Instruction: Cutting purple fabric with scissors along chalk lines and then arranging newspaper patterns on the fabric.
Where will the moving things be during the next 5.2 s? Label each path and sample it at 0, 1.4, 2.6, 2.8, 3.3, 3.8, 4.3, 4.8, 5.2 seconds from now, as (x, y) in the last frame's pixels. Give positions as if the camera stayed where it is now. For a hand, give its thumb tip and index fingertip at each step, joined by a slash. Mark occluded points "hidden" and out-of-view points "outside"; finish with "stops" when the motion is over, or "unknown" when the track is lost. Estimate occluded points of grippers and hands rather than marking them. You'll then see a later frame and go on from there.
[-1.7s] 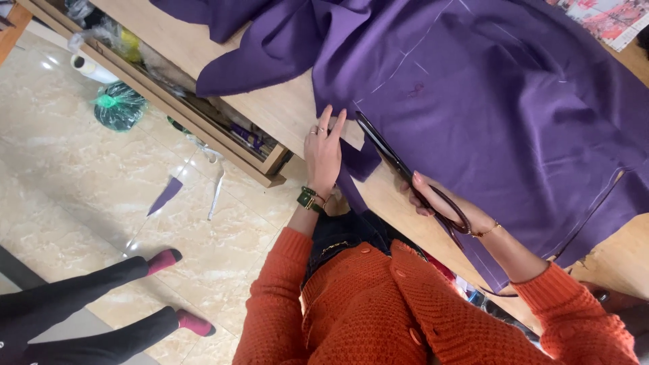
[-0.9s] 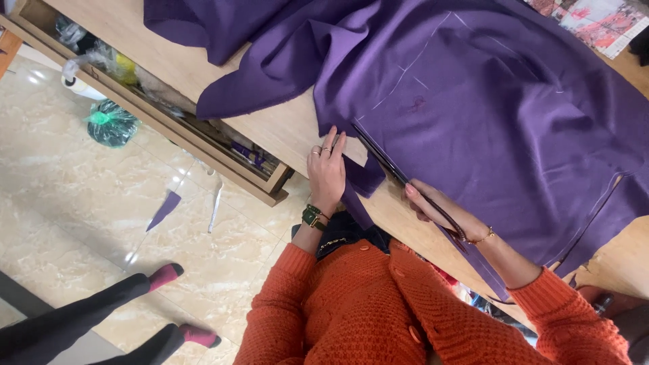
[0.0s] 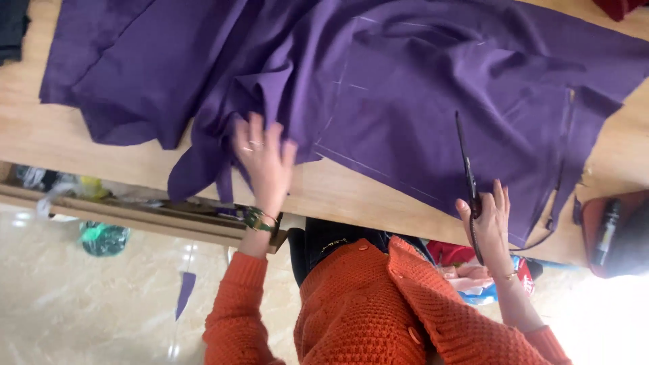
large black tailor scissors: (472, 189) (386, 280) (334, 236) (335, 235) (340, 221) (348, 213) (354, 206) (360, 198) (363, 199)
purple fabric with chalk lines: (324, 86) (336, 84) (323, 64) (323, 61) (326, 60) (324, 62) (331, 59) (330, 58) (334, 63)
left hand: (290, 141)/(280, 127) (349, 180)/(343, 183) (341, 176)/(339, 174) (341, 175)/(338, 174) (340, 175)/(338, 174) (340, 175)/(339, 174) (341, 175)/(340, 174) (345, 170)/(345, 168) (351, 154)/(350, 150)
right hand: (457, 200)/(474, 202) (395, 285)/(366, 294) (324, 236)/(324, 235) (329, 237)/(322, 240) (329, 216)/(328, 221) (340, 209)/(333, 220) (351, 203)/(339, 220) (357, 198)/(346, 212) (362, 201)/(350, 211)

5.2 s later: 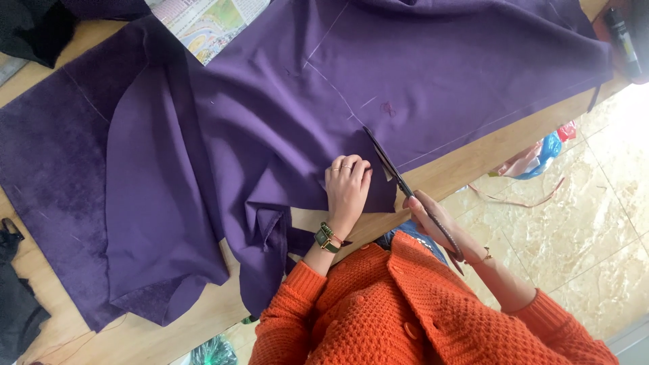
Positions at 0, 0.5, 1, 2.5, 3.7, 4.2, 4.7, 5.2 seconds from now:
large black tailor scissors: (409, 194) (412, 181) (416, 173) (408, 174) (408, 175) (388, 182) (378, 175) (382, 172)
left hand: (370, 168)/(367, 166) (369, 173)/(358, 157) (369, 172)/(357, 156) (359, 147)/(351, 141) (351, 149)/(348, 144) (341, 145)/(338, 139) (341, 149)/(340, 144) (342, 150)/(343, 144)
right hand: (411, 197)/(406, 210) (412, 186)/(415, 199) (408, 180)/(416, 191) (411, 179)/(405, 192) (404, 178)/(412, 191) (392, 181)/(379, 195) (382, 171)/(375, 190) (381, 171)/(385, 190)

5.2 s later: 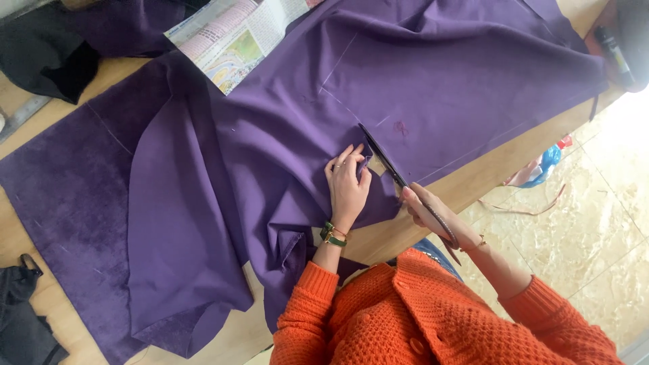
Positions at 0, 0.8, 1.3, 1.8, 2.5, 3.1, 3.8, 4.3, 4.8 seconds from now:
large black tailor scissors: (404, 188) (401, 171) (396, 159) (398, 160) (387, 145) (379, 132) (374, 127) (374, 126) (379, 135)
purple fabric with chalk lines: (309, 130) (310, 128) (309, 125) (303, 128) (301, 130) (298, 129) stops
left hand: (364, 169)/(364, 163) (365, 168)/(365, 164) (365, 169)/(365, 164) (342, 103)/(338, 89) (325, 109)/(316, 84) (326, 110)/(311, 84) stops
right hand: (404, 187)/(408, 206) (402, 170)/(405, 190) (394, 156)/(402, 176) (396, 156)/(403, 176) (382, 146)/(394, 163) (375, 130)/(389, 149) (366, 126)/(382, 143) (369, 127)/(381, 143) (375, 135)/(389, 152)

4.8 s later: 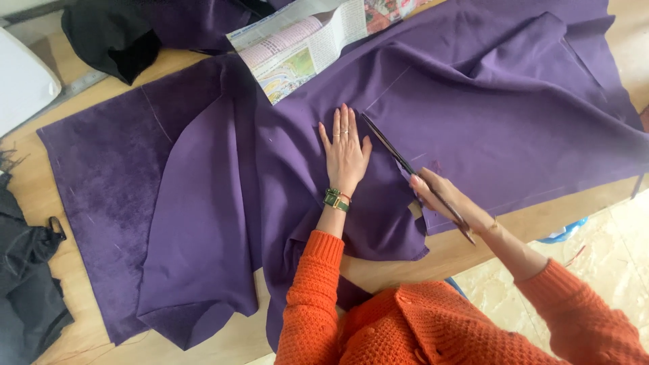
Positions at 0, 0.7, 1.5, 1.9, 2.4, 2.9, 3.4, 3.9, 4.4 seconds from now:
large black tailor scissors: (414, 174) (510, 253) (560, 136) (545, 245) (531, 179) (516, 266) (561, 177) (581, 142) (584, 123)
purple fabric with chalk lines: (330, 150) (356, 158) (385, 162) (382, 182) (370, 193) (348, 215) (358, 224) (417, 224) (404, 203)
left hand: (367, 138)/(352, 109) (443, 241)/(437, 201) (396, 224)/(396, 218) (349, 242)/(352, 239) (391, 188)/(337, 168) (332, 234)/(303, 203) (373, 255)/(343, 251) (436, 270)/(412, 287) (430, 263)/(432, 258)
right hand: (410, 175)/(420, 193) (495, 261)/(504, 257) (565, 151)/(570, 132) (565, 257)/(564, 253) (531, 191)/(540, 180) (522, 286)/(518, 265) (558, 196)/(561, 177) (579, 158)/(578, 141) (584, 138)/(590, 122)

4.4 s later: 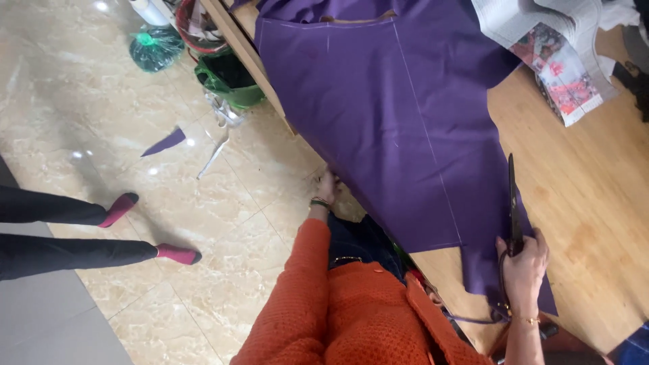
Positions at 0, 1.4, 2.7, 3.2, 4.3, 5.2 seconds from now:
large black tailor scissors: (515, 235) outside (458, 309) (484, 298) (614, 221) (614, 221)
purple fabric with chalk lines: (390, 101) (426, 130) (429, 78) (437, 79) (439, 45) (439, 45)
newspaper pattern pieces: (548, 51) (548, 51) (548, 51) (548, 51) (548, 51) outside
left hand: (331, 161)/(336, 165) (454, 285)/(461, 285) (553, 133)/(580, 103) (508, 161)/(539, 136) outside outside
right hand: (499, 241)/(516, 242) (643, 178)/outside (454, 294)/(450, 304) (478, 285)/(476, 300) (637, 69)/(625, 91) outside

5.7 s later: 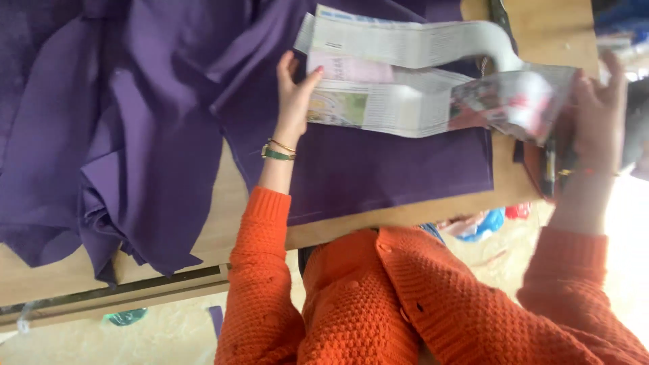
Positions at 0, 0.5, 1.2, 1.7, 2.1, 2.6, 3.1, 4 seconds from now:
purple fabric with chalk lines: (248, 117) (248, 117) (248, 117) (248, 117) (236, 107) (232, 103) (224, 91) (244, 93)
newspaper pattern pieces: (431, 81) (420, 102) (437, 94) (545, 109) (436, 134) (436, 134) (436, 134) (420, 118)
left hand: (320, 70)/(292, 52) (338, 157)/(329, 139) (363, 189)/(361, 179) (234, 101)/(225, 90) (207, 49)/(170, 19) (149, 2)/(151, 12) outside (338, 146)/(339, 146)
right hand: (579, 75)/(603, 53) (544, 155)/(567, 140) (576, 130)/(569, 141) outside/(633, 58) (378, 97)/(357, 80) outside outside (522, 129)/(533, 110)

